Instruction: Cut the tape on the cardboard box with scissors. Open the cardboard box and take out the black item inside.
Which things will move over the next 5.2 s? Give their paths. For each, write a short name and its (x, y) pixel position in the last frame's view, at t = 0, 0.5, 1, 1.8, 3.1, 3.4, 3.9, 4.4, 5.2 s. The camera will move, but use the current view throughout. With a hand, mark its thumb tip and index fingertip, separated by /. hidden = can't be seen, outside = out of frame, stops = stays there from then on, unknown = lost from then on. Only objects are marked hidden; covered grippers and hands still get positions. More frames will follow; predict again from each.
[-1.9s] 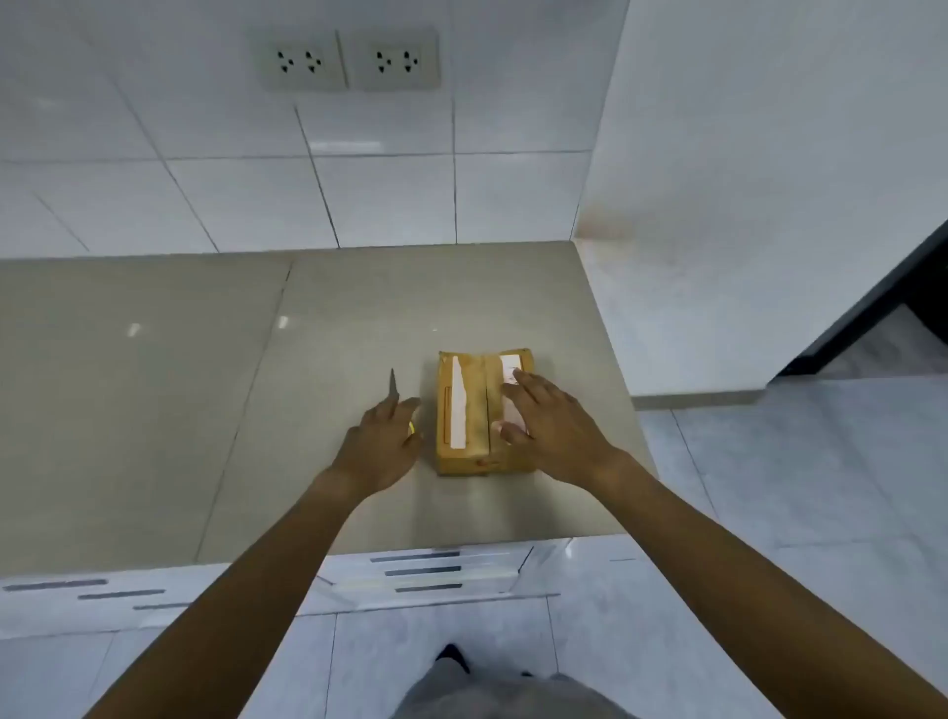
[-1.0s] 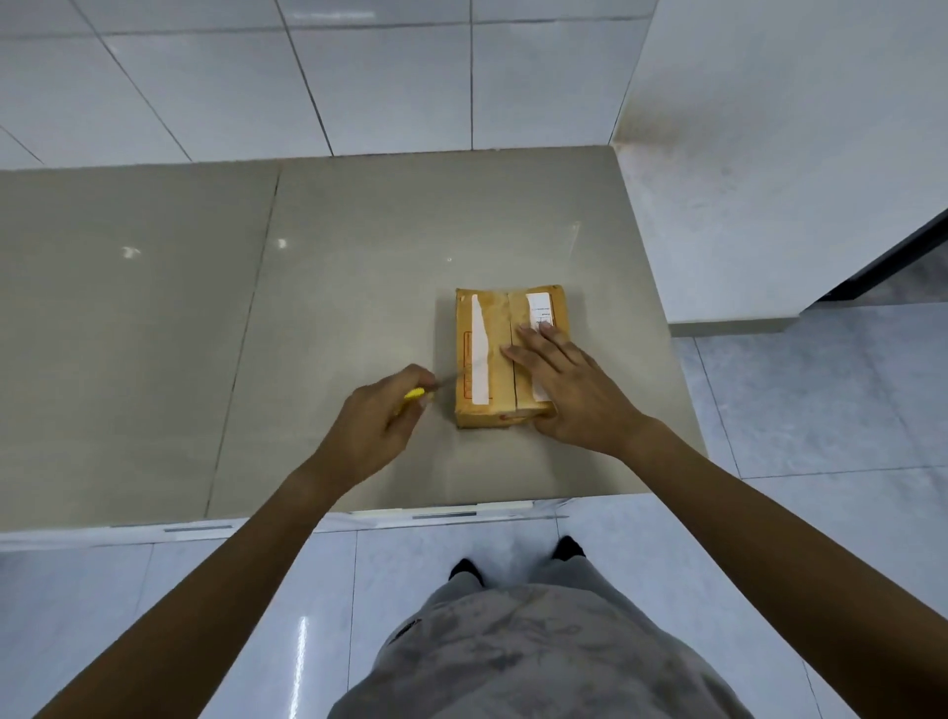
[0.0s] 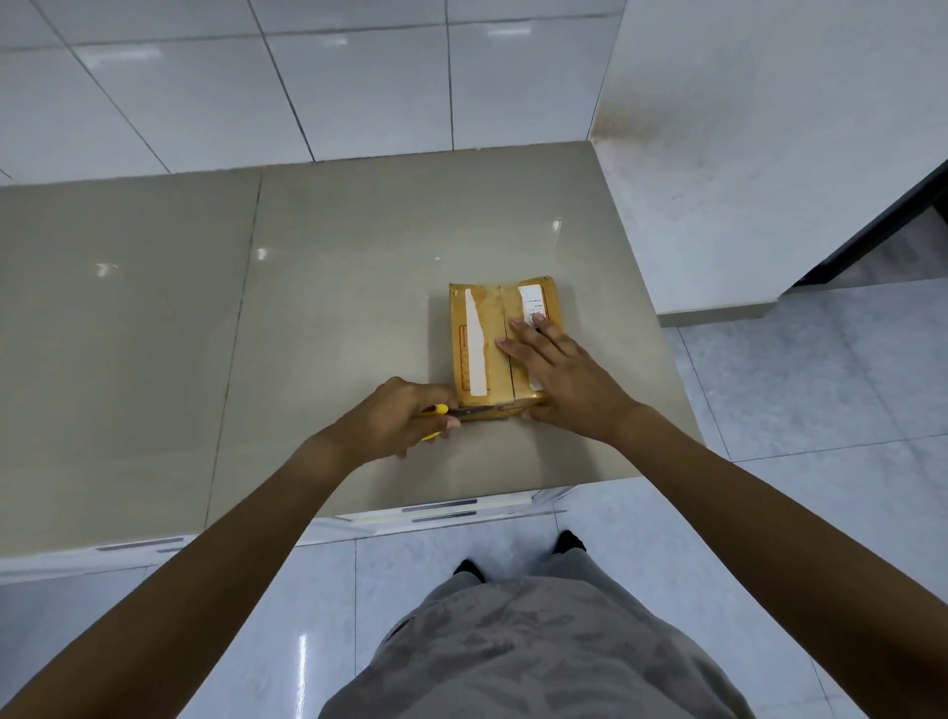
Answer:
yellow-handled scissors: (452, 414) (458, 422) (406, 350) (412, 395) stops
yellow-brown cardboard box: (505, 347) (505, 346) (508, 349) (507, 354) (513, 352) (515, 351) (511, 351) (519, 359) (522, 356)
strip of clear tape: (504, 334) (504, 334) (504, 334) (524, 340) (686, 300) hidden hidden hidden hidden
left hand: (456, 418)/(458, 418) (481, 429)/(452, 433) (407, 352)/(416, 361) (540, 390)/(475, 303) (537, 392)/(480, 306) (542, 392)/(481, 306) (510, 357)/(462, 290) (423, 369)/(405, 306) (482, 347)/(465, 316)
right hand: (520, 412)/(506, 335) (516, 408)/(505, 337) (509, 412)/(504, 341) (556, 329)/(550, 339) (698, 308)/(690, 315) (631, 350)/(639, 353) (565, 324)/(586, 304) (594, 352)/(621, 297) (584, 336)/(577, 377)

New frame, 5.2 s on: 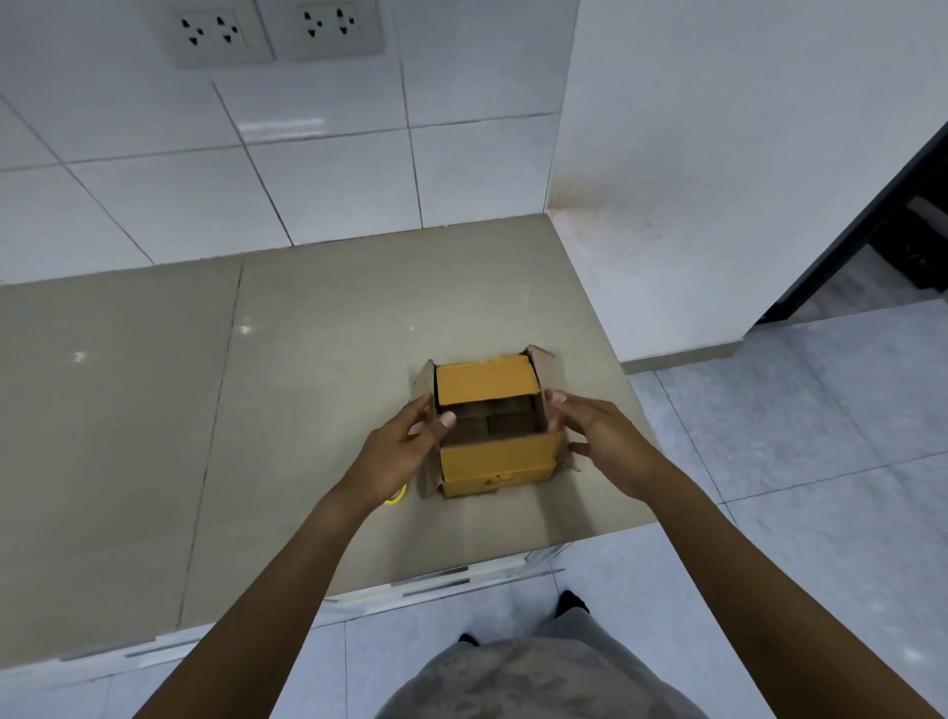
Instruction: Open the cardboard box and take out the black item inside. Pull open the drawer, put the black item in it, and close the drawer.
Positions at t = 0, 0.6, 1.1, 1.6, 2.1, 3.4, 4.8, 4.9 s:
yellow-brown cardboard box: (493, 421) (489, 419) (490, 424) (489, 397) (488, 396) (491, 371) stops
small black rectangular package: hidden (484, 448) (484, 448) (484, 448) (484, 448) (476, 509) (462, 611) (472, 597)
left hand: (454, 415)/(438, 385) (481, 497)/(431, 392) (475, 483)/(436, 390) (484, 462)/(436, 376) (484, 464)/(432, 380) (430, 607)/(459, 610) (411, 690)/(477, 667) (411, 694)/(476, 670)
right hand: (549, 398)/(546, 437) (533, 379)/(521, 341) (509, 357)/(521, 361) (492, 409)/(519, 402) (493, 432)/(514, 423) (481, 516)/(500, 496) (476, 623)/(476, 593) (481, 607)/(484, 580)

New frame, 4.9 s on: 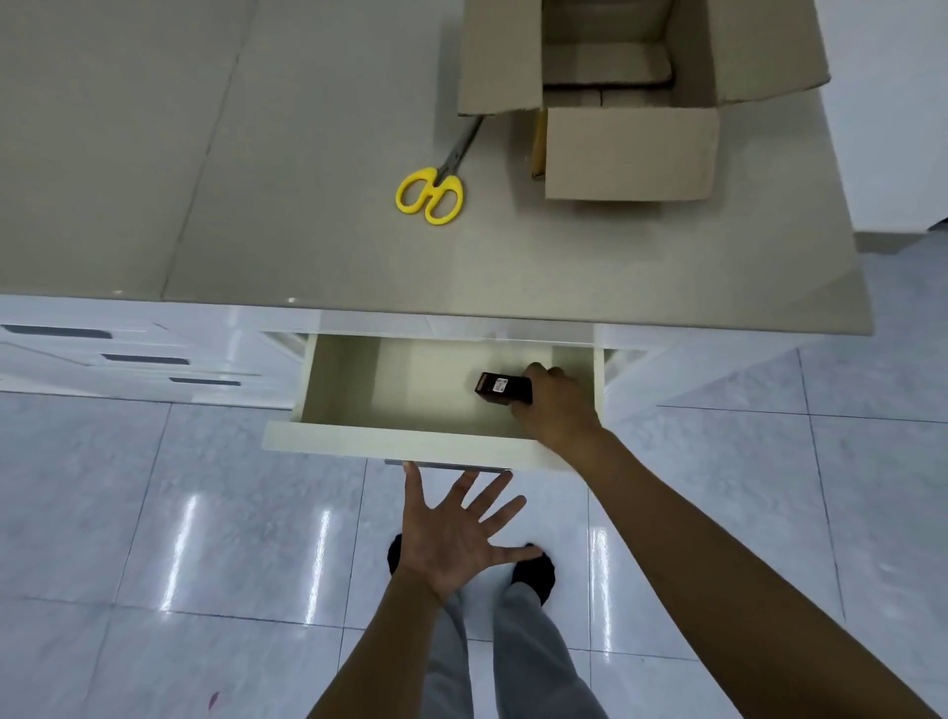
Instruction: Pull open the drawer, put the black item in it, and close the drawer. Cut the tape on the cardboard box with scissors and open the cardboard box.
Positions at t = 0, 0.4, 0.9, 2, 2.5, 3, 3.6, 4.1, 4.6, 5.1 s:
yellow-handled scissors: (441, 176) (441, 176) (441, 176) (441, 176) (441, 176) (441, 176) (460, 162) outside outside (495, 164)
yellow-brown cardboard box: (625, 80) (625, 80) (625, 80) (622, 68) (614, 95) (607, 68) (601, 81) (605, 68) (612, 66) (614, 49)
small black rectangular package: (510, 388) (502, 394) (537, 373) hidden hidden hidden hidden hidden hidden hidden
white drawer: (444, 403) (444, 403) (446, 380) (463, 349) stops
left hand: (420, 459)/(495, 465) (420, 463)/(469, 470) (402, 406)/(471, 415) (522, 170)/(538, 52) (600, 79)/(567, 105) outside (459, 167)/(452, 146) outside outside (499, 155)/(491, 163)
right hand: (517, 404)/(527, 381) (491, 398)/(492, 379) (517, 303)/(532, 269) (512, 336)/(517, 251) (569, 256)/(555, 241) (665, 80)/outside outside outside outside outside

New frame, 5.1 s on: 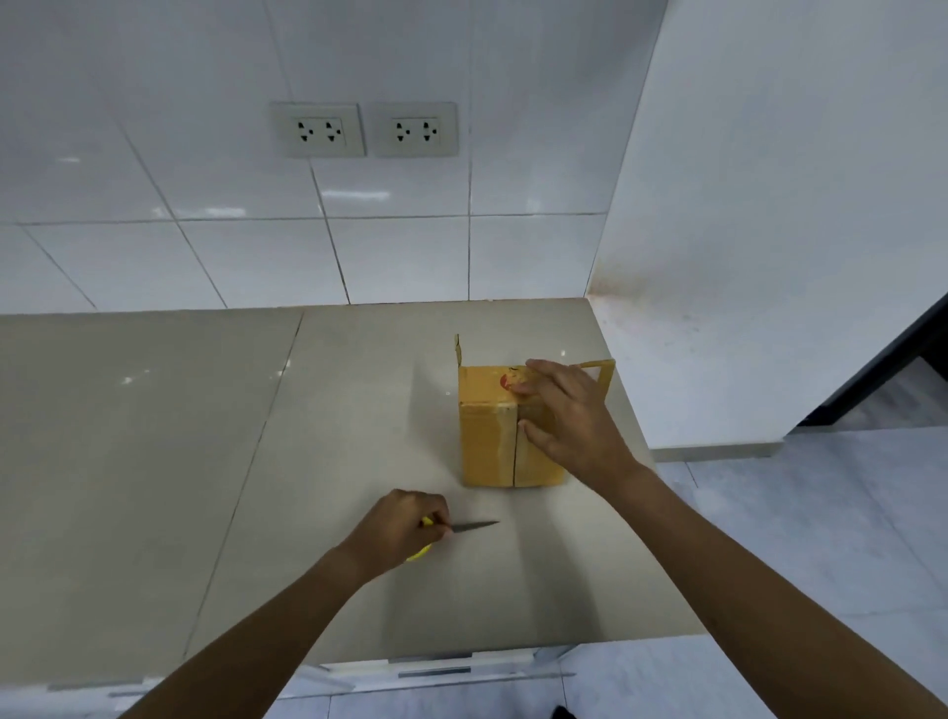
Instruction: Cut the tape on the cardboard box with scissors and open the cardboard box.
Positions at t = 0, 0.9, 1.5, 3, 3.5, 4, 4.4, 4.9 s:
yellow-handled scissors: (446, 529) (437, 554) stops
yellow-brown cardboard box: (514, 422) (513, 423) (483, 427) (480, 438) (504, 455) (501, 460) (501, 456) (506, 443)
strip of clear tape: (514, 443) (522, 450) (580, 392) hidden hidden hidden hidden hidden
left hand: (448, 528)/(443, 528) (517, 413)/(508, 374) (443, 391)/(435, 410) (444, 408)/(427, 416) (468, 430)/(472, 426) (484, 522)/(429, 424) (479, 460)/(469, 419) (495, 435)/(453, 416)
right hand: (522, 424)/(519, 387) (540, 446)/(536, 450) (633, 378)/(627, 370) (680, 569)/(730, 579) (630, 470)/(662, 445) (541, 469)/(543, 457) (504, 450)/(552, 401) (582, 413)/(578, 414)

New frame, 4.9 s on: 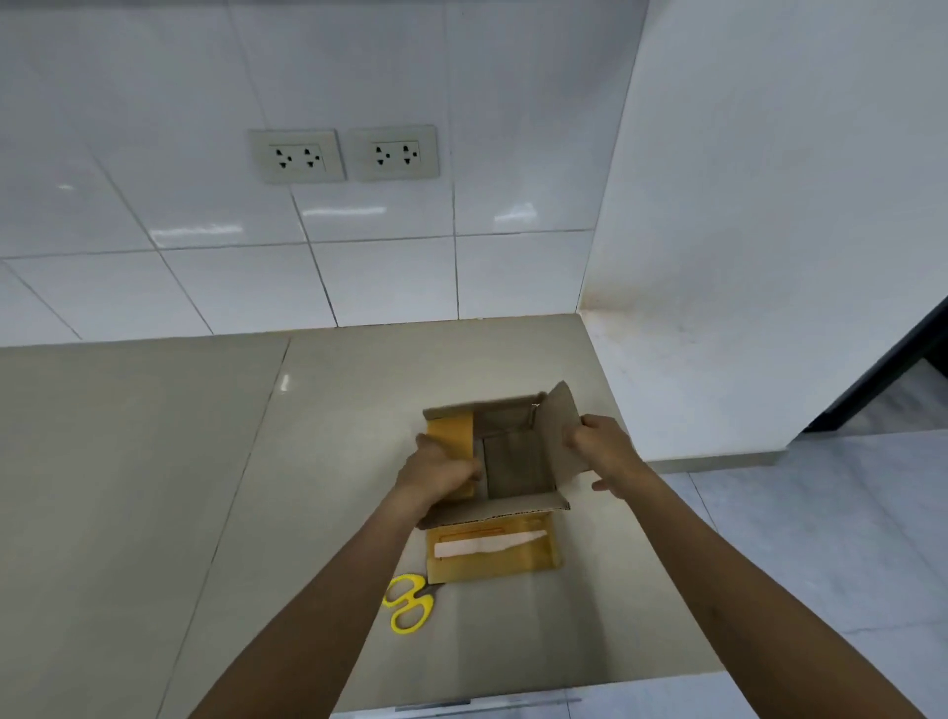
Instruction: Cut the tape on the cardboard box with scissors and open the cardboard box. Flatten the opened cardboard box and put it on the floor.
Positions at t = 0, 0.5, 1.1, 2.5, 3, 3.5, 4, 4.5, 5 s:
yellow-brown cardboard box: (495, 471) (495, 375) (489, 480) (484, 487) (521, 499) (693, 600) (894, 592) (903, 519) (779, 443)
left hand: (483, 465)/(440, 444) (381, 399)/(404, 361) (437, 535)/(451, 509) (434, 480)/(369, 488) (442, 493)/(412, 484) (587, 596)/(558, 567) (788, 575)/(755, 555) (831, 500)/(790, 483) (727, 431)/(709, 423)
right hand: (572, 438)/(569, 439) (574, 375)/(571, 352) (569, 530)/(592, 451) (536, 453)/(560, 429) (590, 466)/(600, 429) (795, 565)/(801, 518) outside outside (834, 428)/(832, 418)

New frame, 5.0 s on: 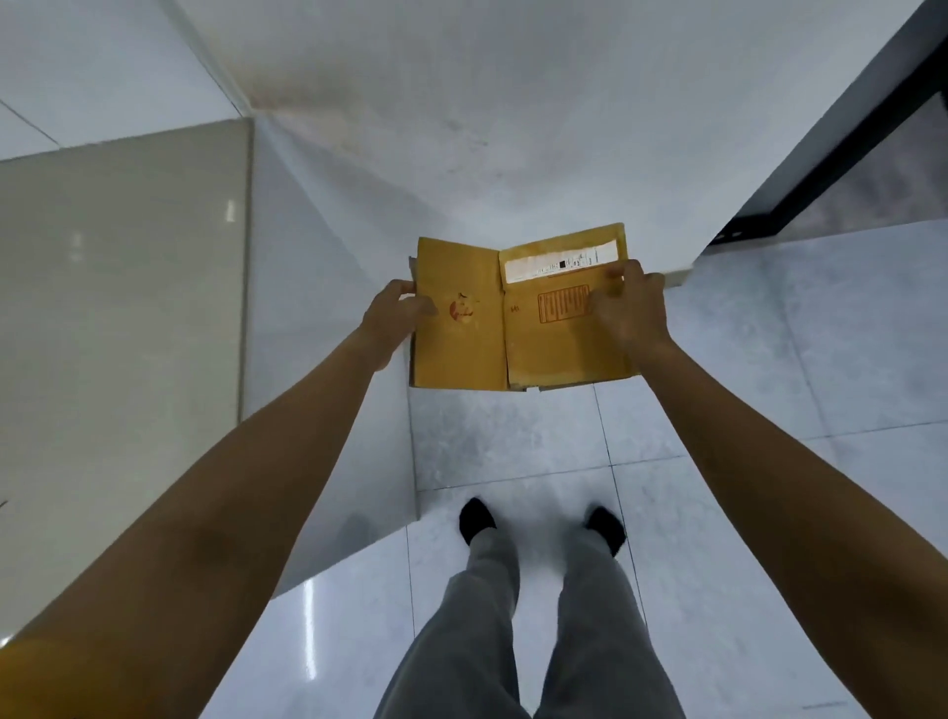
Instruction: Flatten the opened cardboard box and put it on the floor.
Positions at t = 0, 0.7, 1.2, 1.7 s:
yellow-brown cardboard box: (515, 313) (521, 333) (523, 343) (522, 344)
left hand: (433, 304)/(425, 289) (478, 340)/(469, 323) (501, 355)/(491, 337) (513, 352)/(497, 338)
right hand: (596, 286)/(611, 267) (555, 315)/(563, 305) (545, 347)/(554, 329) (535, 341)/(543, 325)

